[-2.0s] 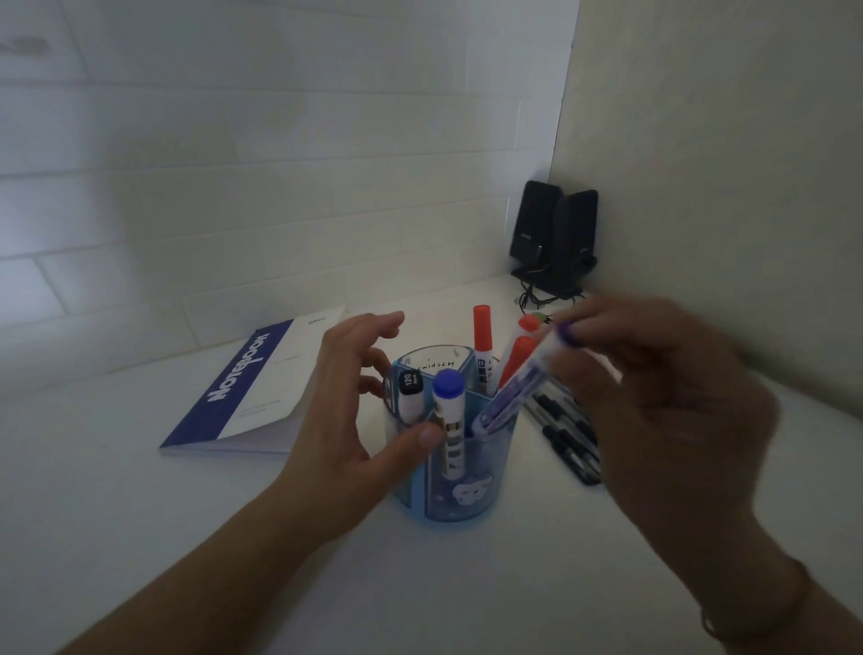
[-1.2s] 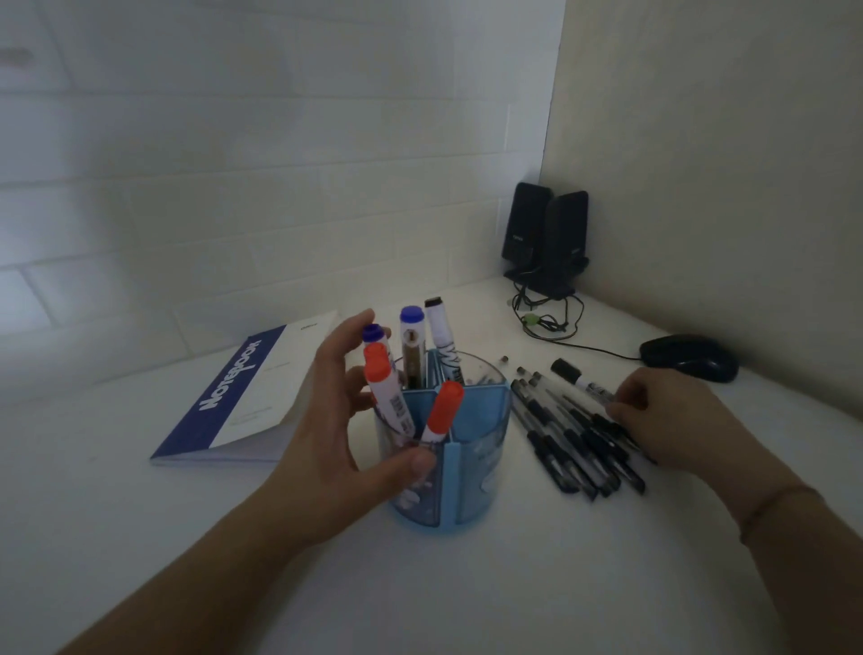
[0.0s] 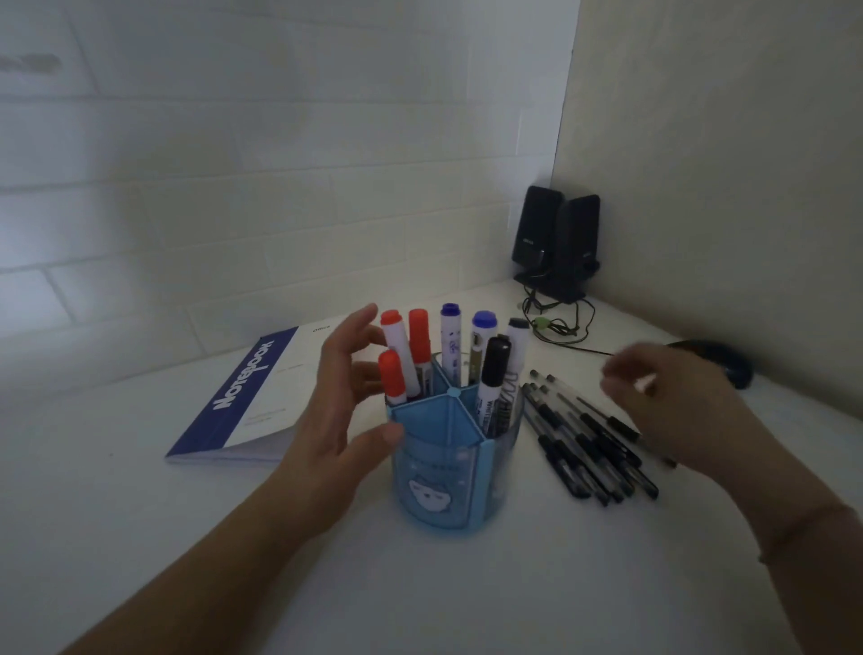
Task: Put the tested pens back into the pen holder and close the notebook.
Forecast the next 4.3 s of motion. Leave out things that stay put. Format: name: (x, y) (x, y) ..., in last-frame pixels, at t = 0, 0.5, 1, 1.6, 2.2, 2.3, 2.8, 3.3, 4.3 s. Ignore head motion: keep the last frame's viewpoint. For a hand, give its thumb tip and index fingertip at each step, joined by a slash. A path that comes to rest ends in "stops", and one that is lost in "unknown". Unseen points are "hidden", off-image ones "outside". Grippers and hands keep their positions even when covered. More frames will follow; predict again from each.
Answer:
black gel pen: hidden (621, 337) (573, 357) (490, 378) (412, 399) (418, 400) (414, 410) stops
black gel pen: hidden hidden hidden (606, 429) (680, 336) (577, 360) (504, 402) stops
black gel pen: hidden hidden hidden hidden hidden hidden hidden (594, 411) (439, 401)
left hand: (408, 424)/(389, 311) (444, 446)/(388, 311) (475, 436)/(444, 384) (464, 424)/(468, 368) (398, 382)/(395, 341) (403, 386)/(401, 348) (437, 394)/(392, 325) (431, 395)/(390, 314) (492, 439)/(410, 312)
right hand: (600, 372)/(597, 367) (632, 340)/(635, 346) (565, 341)/(571, 307) (607, 420)/(616, 421) (728, 295)/(701, 264) (605, 334)/(659, 267) (589, 391)/(593, 387) (597, 428)/(610, 421) (585, 450)/(606, 455)

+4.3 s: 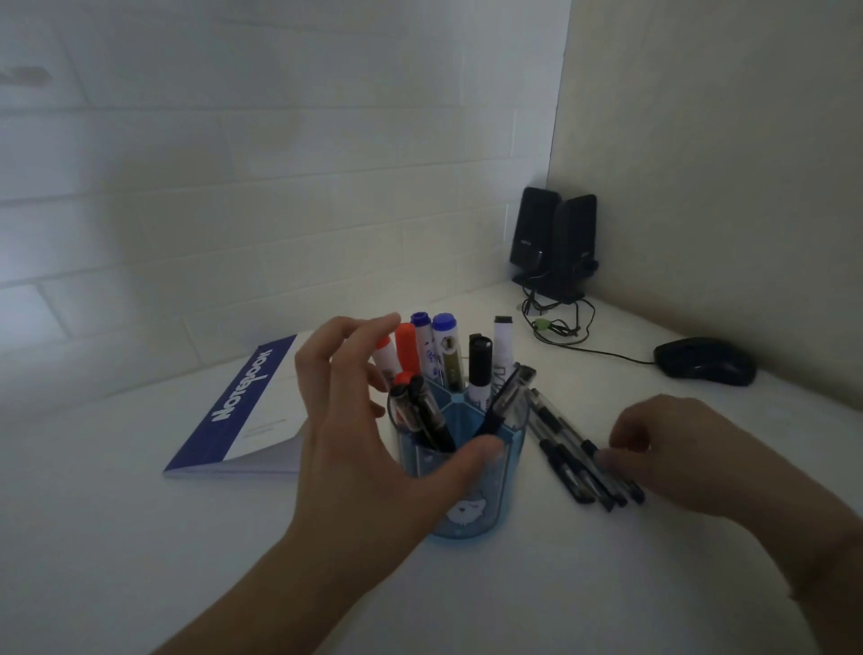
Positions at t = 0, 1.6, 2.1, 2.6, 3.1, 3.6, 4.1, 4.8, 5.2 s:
blue pen holder: (465, 470) (471, 476) (466, 471) (464, 478) (470, 473) (487, 446) (481, 478) (487, 479) (467, 475)
black gel pen: (593, 451) hidden hidden (593, 357) (570, 337) (509, 381) hidden hidden hidden
black gel pen: hidden (585, 465) (585, 465) (585, 465) (585, 465) (578, 461) (654, 289) hidden hidden
black gel pen: hidden hidden hidden hidden hidden hidden (583, 476) (583, 476) (594, 400)
left hand: (498, 446)/(410, 318) (469, 435)/(403, 338) (504, 447)/(424, 334) (482, 430)/(412, 336) (473, 425)/(423, 344) (526, 456)/(542, 385) (491, 394)/(468, 364) (506, 424)/(512, 360) (407, 364)/(411, 307)

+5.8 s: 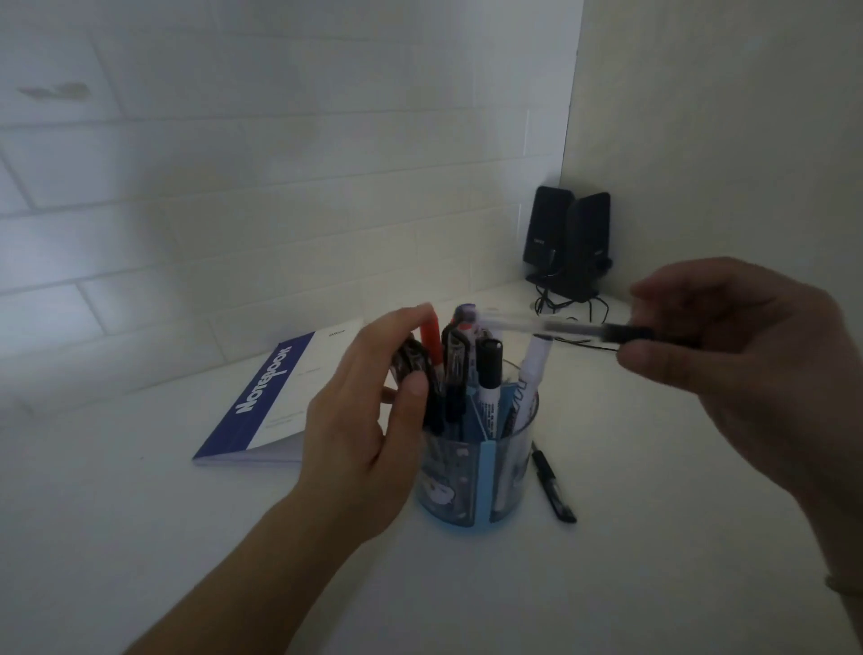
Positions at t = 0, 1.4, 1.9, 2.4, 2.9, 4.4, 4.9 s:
blue pen holder: (475, 462) (475, 462) (483, 461) (493, 460) (504, 459) (478, 465) (469, 463)
black gel pen: hidden hidden hidden hidden hidden (599, 290) (547, 288)

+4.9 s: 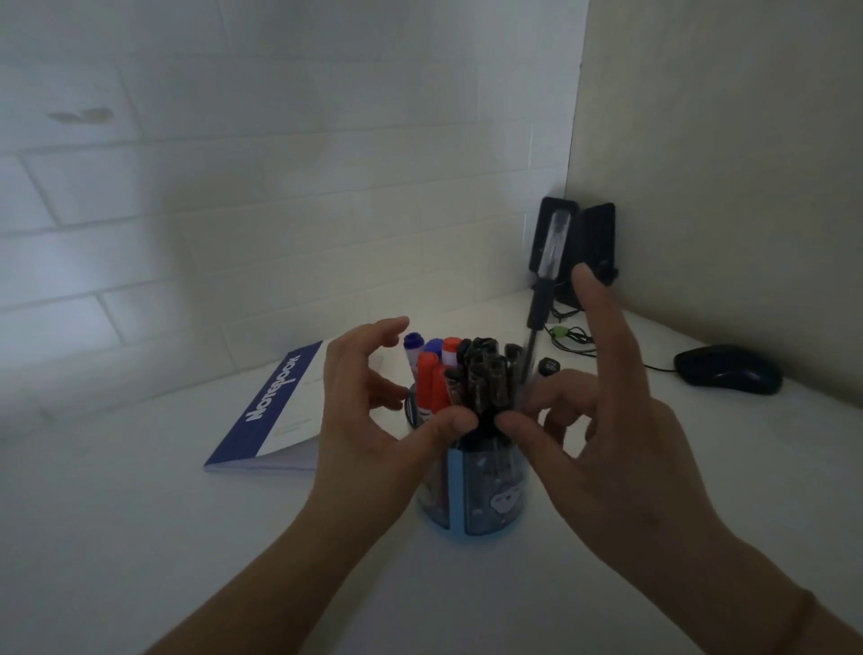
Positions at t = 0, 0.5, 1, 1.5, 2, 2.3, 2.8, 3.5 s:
blue pen holder: (469, 473) (476, 474) (475, 473) (477, 436) (458, 376) (432, 308) (415, 298) (415, 298)
blue and white notebook: (276, 408) (276, 408) (276, 408) (276, 408) (276, 408) (295, 374) (281, 391) (305, 372)
black gel pen: (542, 304) (534, 376) (534, 376) hidden hidden hidden hidden hidden
left hand: (472, 414)/(411, 323) (495, 427)/(430, 323) (477, 489)/(426, 318) (466, 487)/(449, 358) (458, 411)/(413, 324) (374, 418)/(340, 360) (336, 468)/(328, 426) (310, 415)/(297, 376)
right hand: (494, 423)/(575, 265) (511, 397)/(583, 261) (507, 474)/(561, 294) (462, 503)/(492, 372) (440, 431)/(488, 329) (425, 333)/(462, 320) (313, 428)/(310, 407) (347, 385)/(362, 365)

